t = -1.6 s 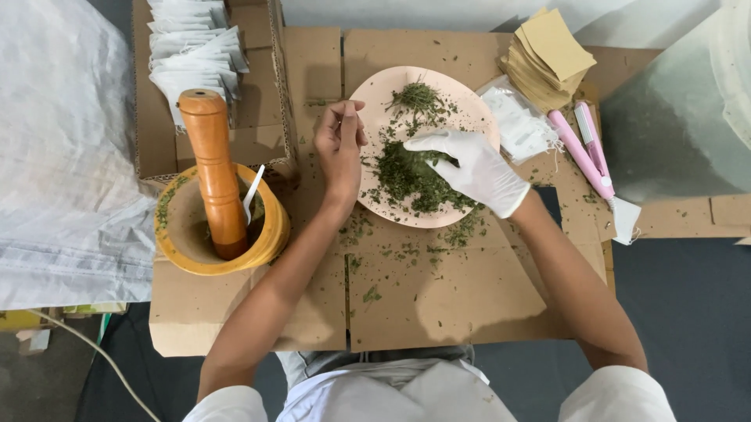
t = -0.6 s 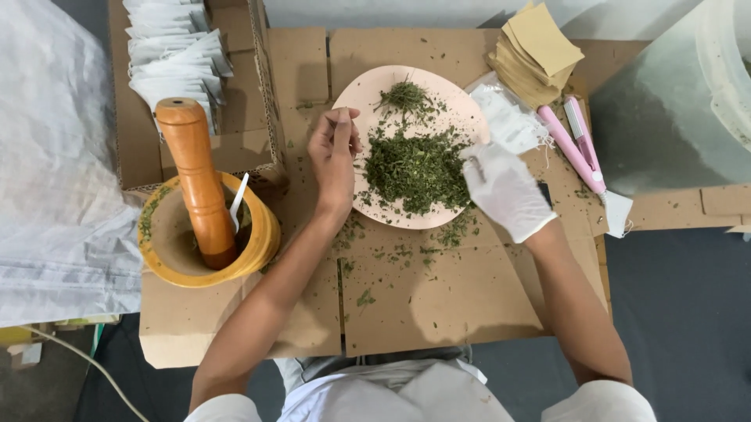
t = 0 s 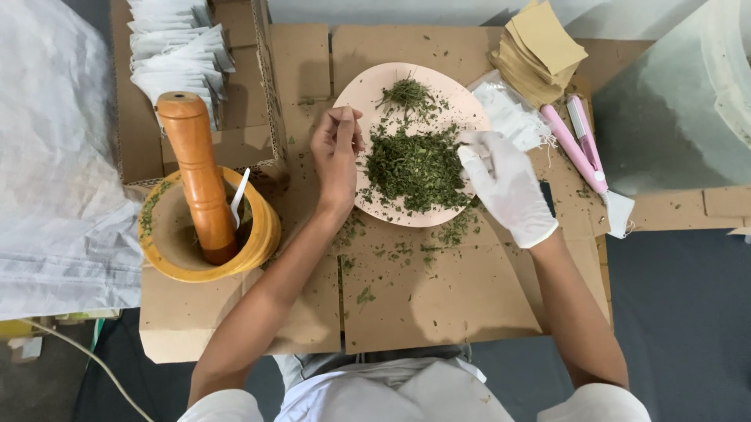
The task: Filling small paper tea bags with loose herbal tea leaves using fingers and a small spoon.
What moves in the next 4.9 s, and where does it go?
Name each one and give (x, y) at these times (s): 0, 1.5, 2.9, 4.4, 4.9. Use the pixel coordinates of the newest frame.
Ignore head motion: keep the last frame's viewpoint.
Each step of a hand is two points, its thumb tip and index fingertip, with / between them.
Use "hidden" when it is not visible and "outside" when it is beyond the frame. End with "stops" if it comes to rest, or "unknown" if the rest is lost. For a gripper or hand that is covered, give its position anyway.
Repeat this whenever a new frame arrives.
left hand: (343, 113)/(359, 121) (343, 112)/(358, 121) (423, 167)/(422, 168) (403, 146)/(396, 113) (399, 145)/(398, 118)
right hand: (460, 154)/(460, 141) (405, 172)/(399, 156) (437, 166)/(438, 157) (421, 166)/(417, 148) (437, 152)/(422, 138)

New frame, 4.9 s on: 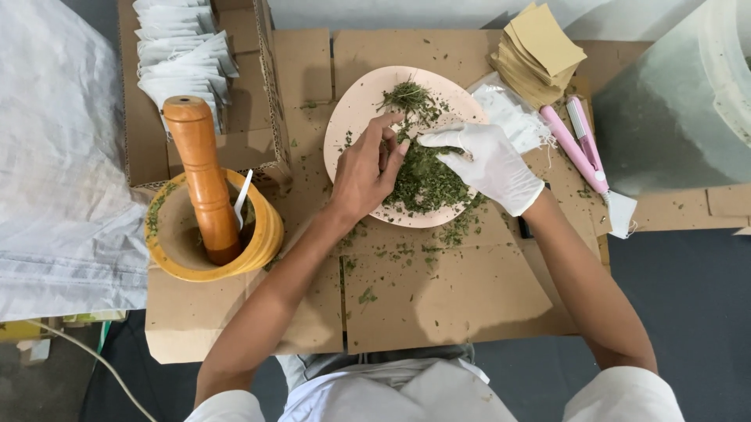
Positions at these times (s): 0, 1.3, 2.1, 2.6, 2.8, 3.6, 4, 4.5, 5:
left hand: (399, 147)/(398, 121) (401, 150)/(399, 122) (387, 144)/(388, 112) (383, 142)/(389, 112) (384, 142)/(391, 114) (384, 143)/(392, 124) (358, 126)/(365, 107) (338, 120)/(341, 93) (396, 172)/(411, 173)
right hand: (436, 153)/(422, 140) (441, 152)/(430, 137) (385, 196)/(386, 160) (425, 152)/(414, 132) (431, 152)/(414, 133) (431, 152)/(418, 149) (411, 146)/(386, 139) (390, 157)/(360, 144) (457, 159)/(431, 165)

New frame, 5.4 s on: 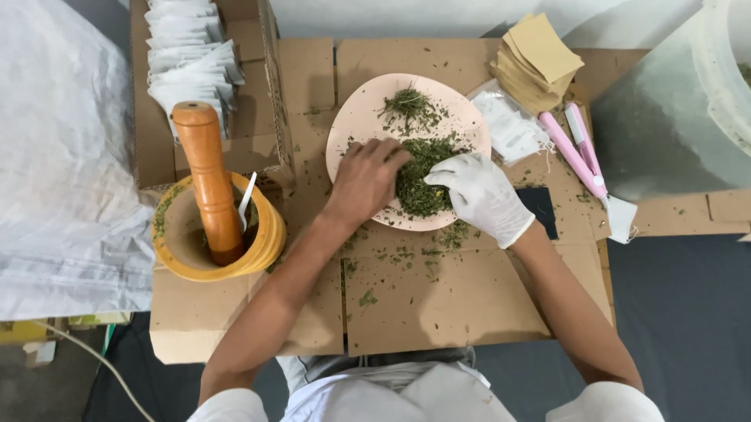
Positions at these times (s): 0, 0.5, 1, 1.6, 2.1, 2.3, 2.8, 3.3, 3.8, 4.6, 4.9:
white plastic spoon: (246, 200) (246, 200) (246, 200) (246, 200) (246, 200) (246, 200) (258, 201) (272, 202) (436, 149) (464, 185) (484, 185)
left hand: (389, 167)/(409, 164) (388, 166)/(399, 164) (394, 170)/(413, 165) (412, 162)/(403, 162) (405, 160)/(410, 153) (378, 167)/(377, 159) (226, 200)/(225, 191) (253, 196)/(246, 185) (271, 213)/(277, 214) (435, 180)/(430, 182) (504, 138)/(504, 136)
right hand: (454, 181)/(426, 183) (437, 211)/(405, 209) (457, 183)/(426, 163) (433, 152)/(430, 144) (421, 149)/(416, 146) (393, 142)/(376, 136) (232, 189)/(228, 184) (283, 188)/(274, 185) (468, 136)/(463, 134) (464, 197)/(462, 176) (534, 164)/(549, 160)

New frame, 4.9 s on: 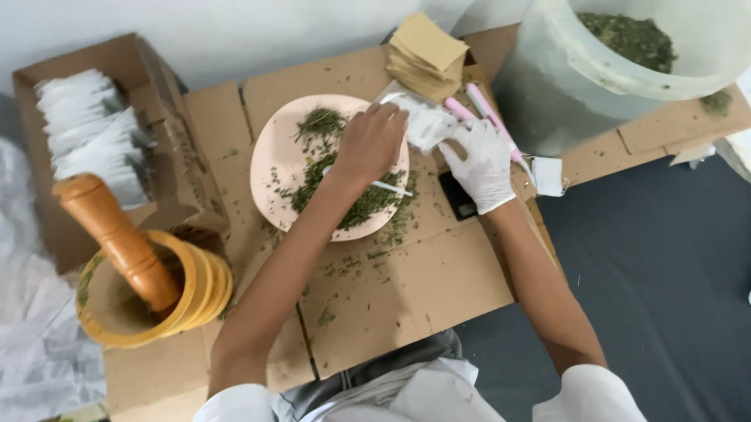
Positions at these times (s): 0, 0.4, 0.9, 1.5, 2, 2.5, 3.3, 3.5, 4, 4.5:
white plastic spoon: (375, 184) (375, 184) (375, 184) (375, 184) (375, 184) (337, 152) (357, 127) (357, 133) (333, 135) (269, 139)
white paper tea bag: hidden hidden (433, 136) (438, 131) (350, 120) (306, 149) (307, 174) stops
left hand: (402, 125)/(402, 123) (435, 126)/(433, 132) (437, 130)/(444, 120) (426, 109)/(433, 120) (350, 126)/(345, 122) (301, 151)/(292, 147) (338, 181)/(315, 139) (339, 186)/(297, 135) (334, 180)/(298, 152) (324, 174)/(293, 147)
right hand: (437, 141)/(448, 134) (438, 149)/(440, 140) (435, 150)/(443, 142) (447, 116)/(450, 104) (392, 166)/(400, 138) (375, 163)/(379, 158) (410, 103)/(412, 110) (410, 117)/(404, 112) (388, 128)/(376, 132) (304, 134)/(304, 148)

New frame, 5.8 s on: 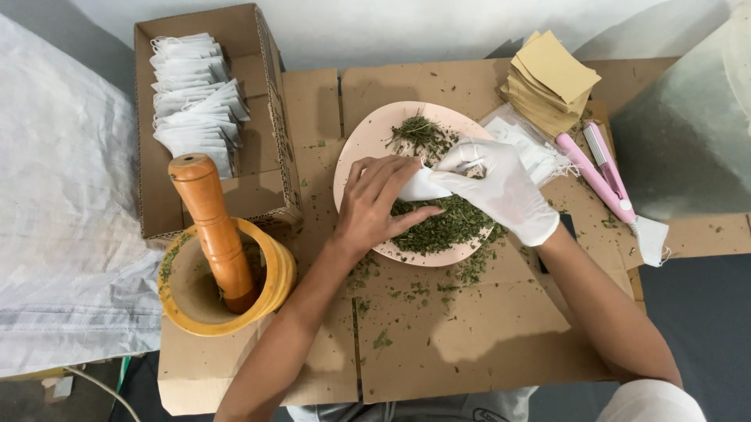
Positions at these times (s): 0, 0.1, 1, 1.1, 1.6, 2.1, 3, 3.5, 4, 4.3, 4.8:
white plastic spoon: hidden hidden hidden hidden hidden hidden hidden hidden (447, 160) (473, 148) (463, 155)
white paper tea bag: (422, 185) (422, 183) (417, 187) (418, 188) (422, 173) (431, 165) (416, 178) (418, 180) (403, 169) stops
left hand: (439, 210)/(422, 165) (438, 207)/(420, 162) (418, 195)/(414, 163) (420, 196)/(417, 163) (421, 184)/(417, 174) (412, 178)/(412, 179) (430, 197)/(418, 158) (430, 196)/(422, 164) (417, 183)/(406, 148) (418, 180)/(399, 143) (420, 182)/(404, 146)
right hand: (433, 179)/(434, 174) (429, 177)/(432, 174) (433, 181)/(427, 177) (432, 185)/(426, 180) (424, 186)/(420, 181) (428, 177)/(425, 171) (424, 177)/(423, 174) (427, 175)/(424, 167) (472, 148)/(453, 147) (510, 128)/(481, 135) (528, 128)/(500, 143)

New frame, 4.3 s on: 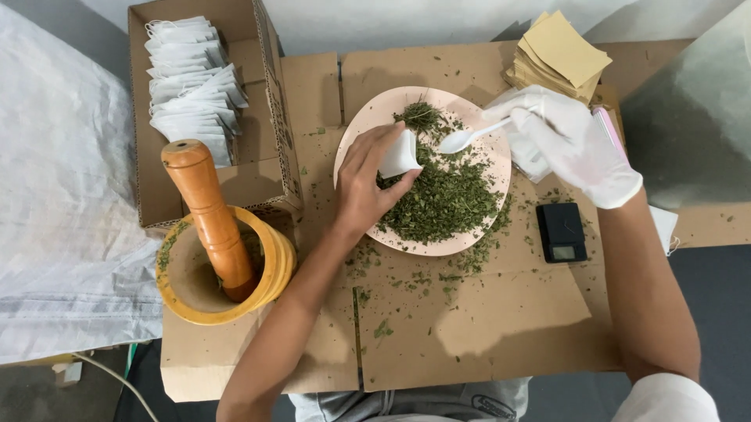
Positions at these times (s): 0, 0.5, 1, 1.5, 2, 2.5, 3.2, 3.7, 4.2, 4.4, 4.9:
white plastic spoon: (475, 134) (464, 140) (461, 156) (459, 153) (499, 145) (474, 165) (489, 138) (471, 147) (455, 163) (467, 155) (454, 173)
white paper tea bag: (400, 155) (402, 159) (413, 171) (412, 170) (398, 160) (398, 155) (411, 171) (414, 175) (414, 175) (413, 173) (397, 157)
left hand: (419, 168)/(399, 129) (421, 170)/(404, 132) (426, 182)/(417, 148) (429, 182)/(416, 146) (421, 170)/(404, 130) (416, 165)/(403, 126) (432, 181)/(416, 139) (435, 184)/(421, 142) (431, 180)/(420, 147) (432, 179)/(418, 145) (415, 168)/(395, 129)
right hand: (515, 112)/(484, 119) (533, 111)/(503, 127) (513, 140)/(480, 152) (502, 143)/(475, 152) (546, 114)/(525, 129) (502, 135)/(483, 149) (545, 92)/(534, 108) (523, 106)/(505, 129) (500, 160)/(475, 163) (519, 150)/(496, 151) (484, 133)/(470, 147)

